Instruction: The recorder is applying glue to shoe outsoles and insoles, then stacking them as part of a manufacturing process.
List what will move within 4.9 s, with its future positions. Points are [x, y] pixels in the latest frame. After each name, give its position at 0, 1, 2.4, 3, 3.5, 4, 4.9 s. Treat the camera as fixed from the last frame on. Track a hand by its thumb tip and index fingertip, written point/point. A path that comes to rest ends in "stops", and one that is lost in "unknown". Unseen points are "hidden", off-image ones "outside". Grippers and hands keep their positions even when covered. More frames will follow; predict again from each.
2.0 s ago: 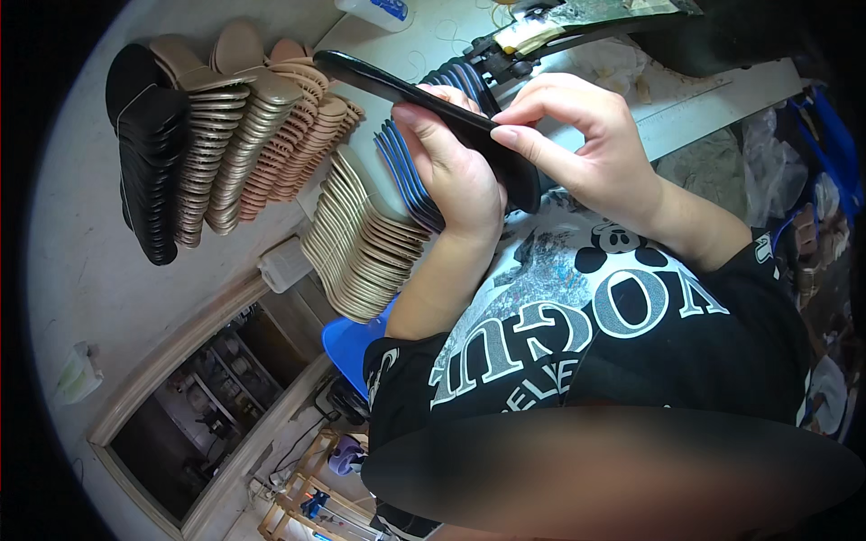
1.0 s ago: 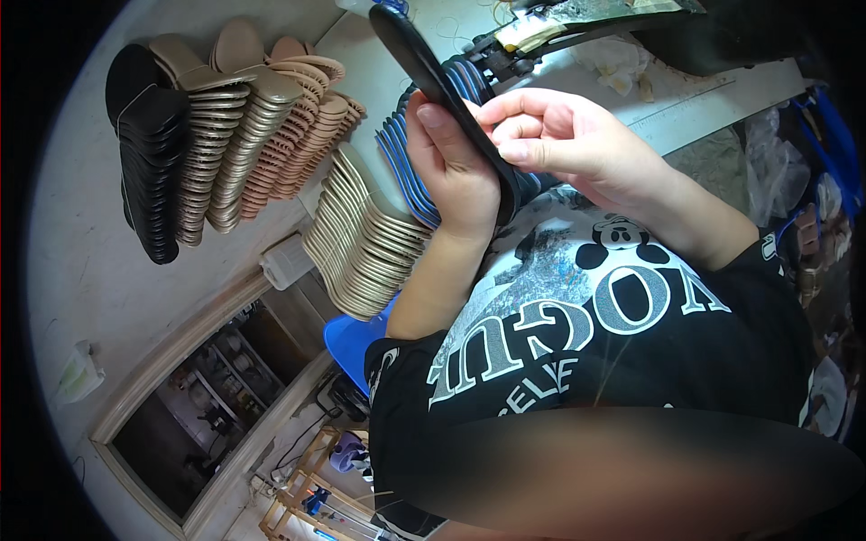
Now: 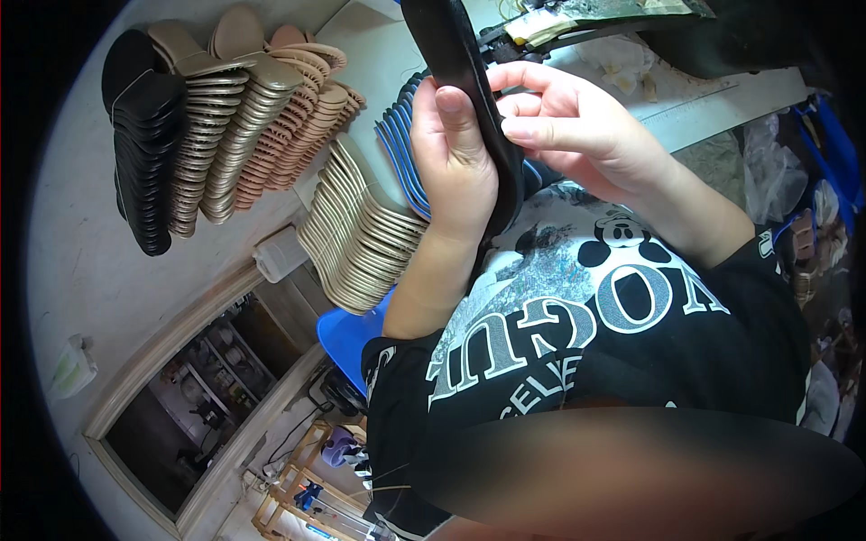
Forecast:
black-edged insole with pink underside: [471, 97] [450, 120] [556, 73] [522, 28] [547, 115] [577, 92] [522, 87]
left hand: [427, 91]/[482, 106] [389, 76]/[444, 107] [462, 21]/[460, 44] outside/[447, 11] [403, 100]/[426, 113] [538, 145]/[518, 125] [498, 140]/[483, 131]
right hand: [511, 136]/[479, 93] [494, 156]/[469, 102] [583, 152]/[565, 160] [571, 76]/[560, 117] [636, 176]/[653, 180] [610, 135]/[614, 147] [515, 131]/[508, 141]

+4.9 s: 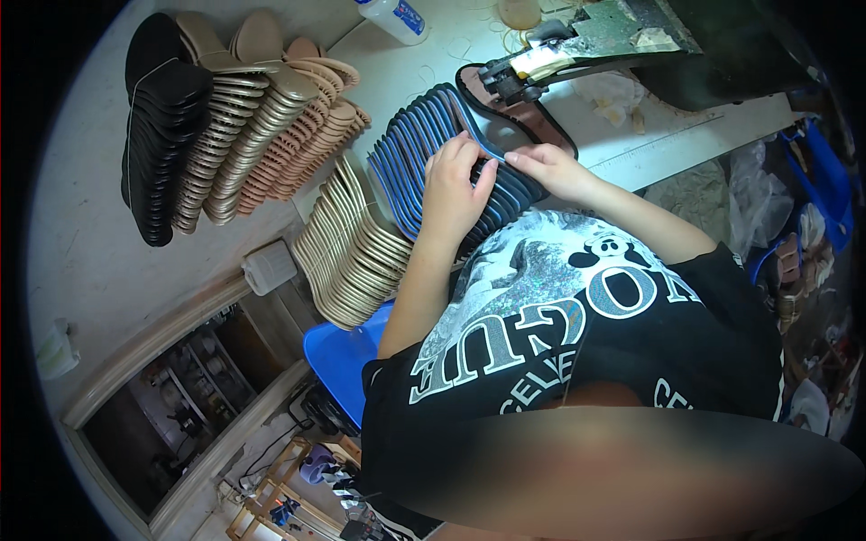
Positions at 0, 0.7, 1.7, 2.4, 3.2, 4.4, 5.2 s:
black-edged insole with pink underside: [490, 143] [454, 151] [510, 134] [500, 88] [508, 74] [487, 115] [528, 108]
left hand: [496, 166]/[482, 157] [425, 134]/[444, 117] [508, 117]/[501, 99] [491, 32]/[457, 32] [480, 12]/[463, 34] [506, 66]/[484, 83] [509, 66]/[479, 88]
right hand: [511, 159]/[503, 168] [546, 168]/[544, 156] [528, 152]/[511, 155] [546, 141]/[532, 141] [547, 122]/[527, 126] [542, 65]/[524, 94] [535, 101]/[532, 114]

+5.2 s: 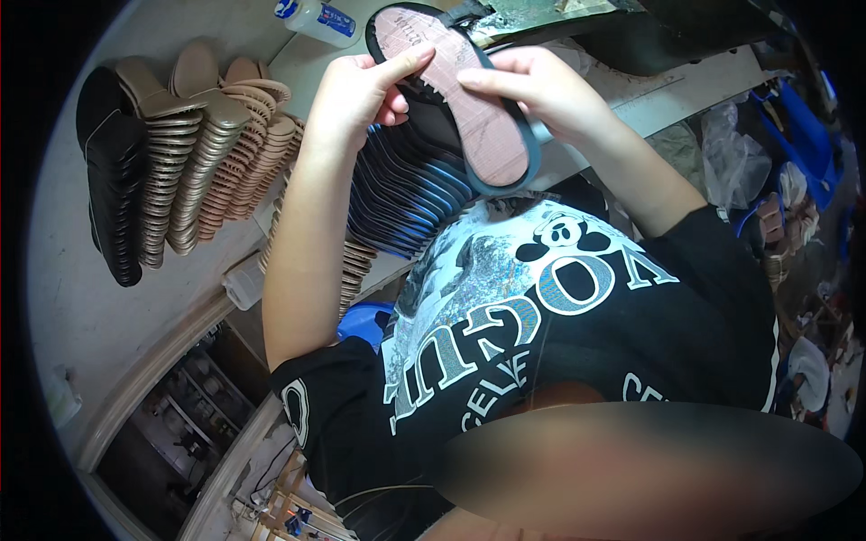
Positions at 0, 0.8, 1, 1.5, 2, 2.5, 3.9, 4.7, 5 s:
black-edged insole with pink underside: [457, 95] [440, 35] [430, 44] [397, 77] [505, 117] [480, 73] [452, 121] stops
black-edged insole with pink underside: hidden hidden hidden hidden hidden hidden [389, 206] [412, 122] [425, 102]
left hand: [433, 53]/[407, 81] [421, 2]/outside [429, 39]/[425, 12] [428, 49]/[406, 71] [462, 50]/[432, 102] [417, 22]/[388, 70] [342, 161]/[369, 133] [444, 112]/[413, 92] [404, 33]/[379, 31]
right hand: [466, 85]/[468, 99] [478, 54]/[460, 78] [465, 46]/[446, 80] [472, 31]/[448, 63] [507, 76]/[492, 82] [518, 76]/[505, 91] [460, 231]/[464, 220] [450, 176]/[469, 175] [471, 158]/[450, 141]

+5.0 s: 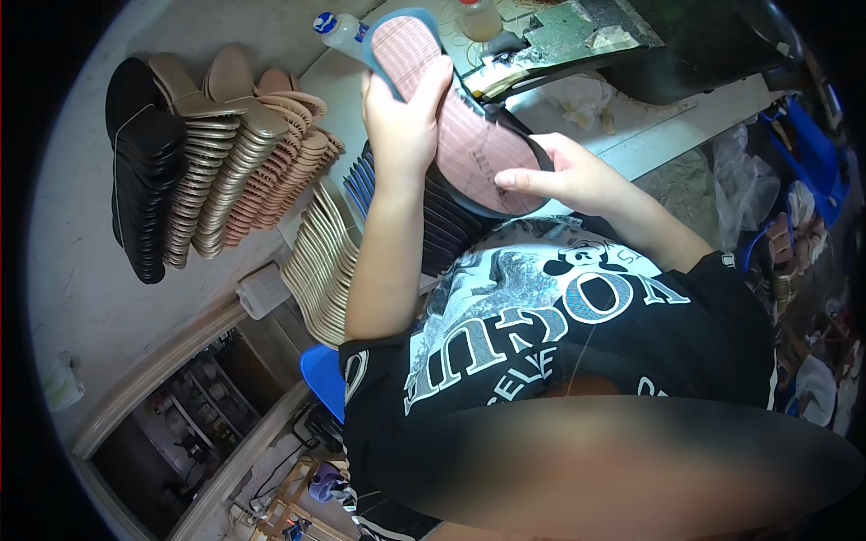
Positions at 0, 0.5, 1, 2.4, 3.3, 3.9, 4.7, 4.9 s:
black-edged insole with pink underside: [460, 128] [484, 104] [474, 90] [441, 133] [499, 109] [472, 73] [429, 80] [426, 94]
left hand: [442, 62]/[417, 57] [462, 37]/[449, 49] [448, 26]/[449, 45] [460, 86]/[440, 96] [475, 80]/[446, 110] [430, 50]/[387, 82] [460, 80]/[440, 70] [459, 85]/[434, 85]
right hand: [502, 183]/[481, 166] [531, 159]/[515, 161] [516, 132]/[497, 148] [498, 66]/[481, 88] [526, 162]/[520, 170] [515, 107]/[506, 124] [500, 85]/[475, 102] [504, 76]/[478, 97]

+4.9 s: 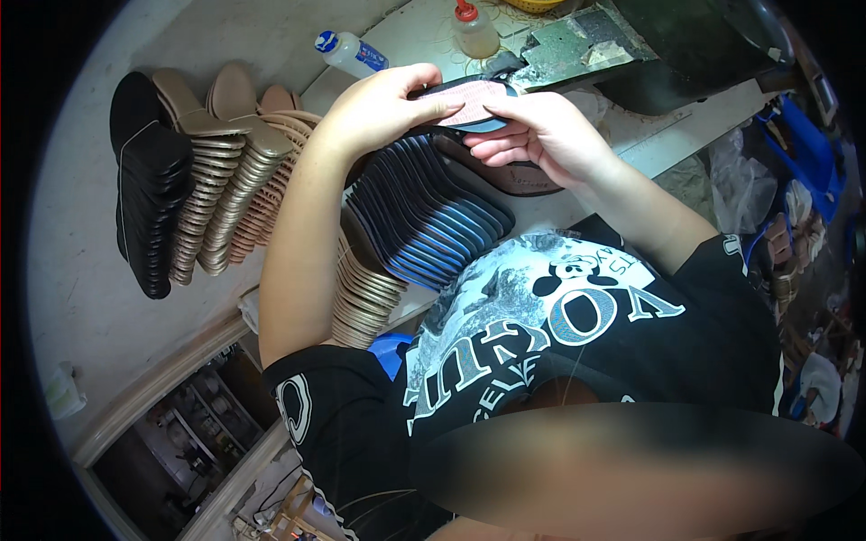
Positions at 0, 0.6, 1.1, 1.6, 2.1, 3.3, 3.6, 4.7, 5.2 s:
black-edged insole with pink underside: [419, 116] [494, 171] [507, 131] [448, 180] [470, 196] [496, 216] [497, 225] [504, 239] [488, 236]
left hand: [452, 107]/[427, 107] [476, 98]/[447, 137] [463, 76]/[432, 126] [404, 126]/[437, 125] [490, 178]/[501, 172] [480, 210]/[482, 189] [478, 208]/[481, 185] [483, 215]/[500, 197] [478, 225]/[490, 198]
right hand: [495, 97]/[471, 118] [502, 127]/[500, 142] [549, 130]/[533, 140] [501, 198]/[486, 185] [546, 202]/[554, 191] [528, 203]/[544, 201] [526, 228]/[542, 198] [536, 222]/[542, 222] [514, 260]/[531, 219]

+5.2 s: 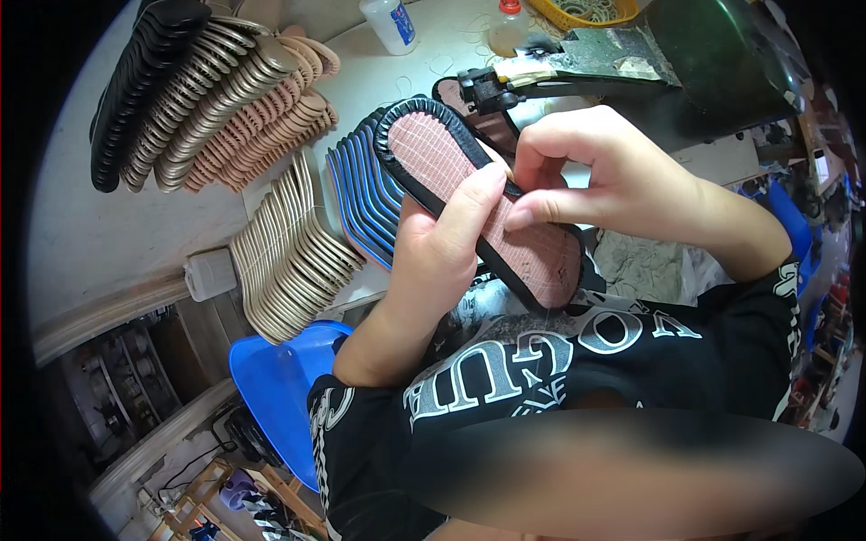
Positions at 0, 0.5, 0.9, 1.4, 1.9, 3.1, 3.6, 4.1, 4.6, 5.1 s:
black-edged insole with pink underside: [484, 206] [467, 195] [473, 162] [496, 124] [514, 88] [491, 133] [491, 133] [491, 133] hidden hidden
dark-edged insole with pink underside: hidden hidden hidden hidden hidden [458, 172] [464, 181] [472, 180] [491, 192] [489, 165]
left hand: [485, 178]/[502, 157] [479, 167]/[490, 158] [492, 160]/[498, 148] [462, 64]/[442, 71] [475, 31]/[445, 55] [464, 218]/[454, 181] [451, 196]/[444, 188] [411, 193]/[413, 157] [463, 165]/[468, 139] [502, 150]/[486, 134]
right hand: [521, 223]/[543, 188] [541, 182]/[534, 167] [578, 274]/[570, 251] [539, 208]/[514, 214] [551, 133]/[531, 146] [502, 206]/[500, 185] [500, 198]/[501, 204] [571, 221]/[563, 218] [577, 139]/[556, 168] [509, 193]/[531, 209]

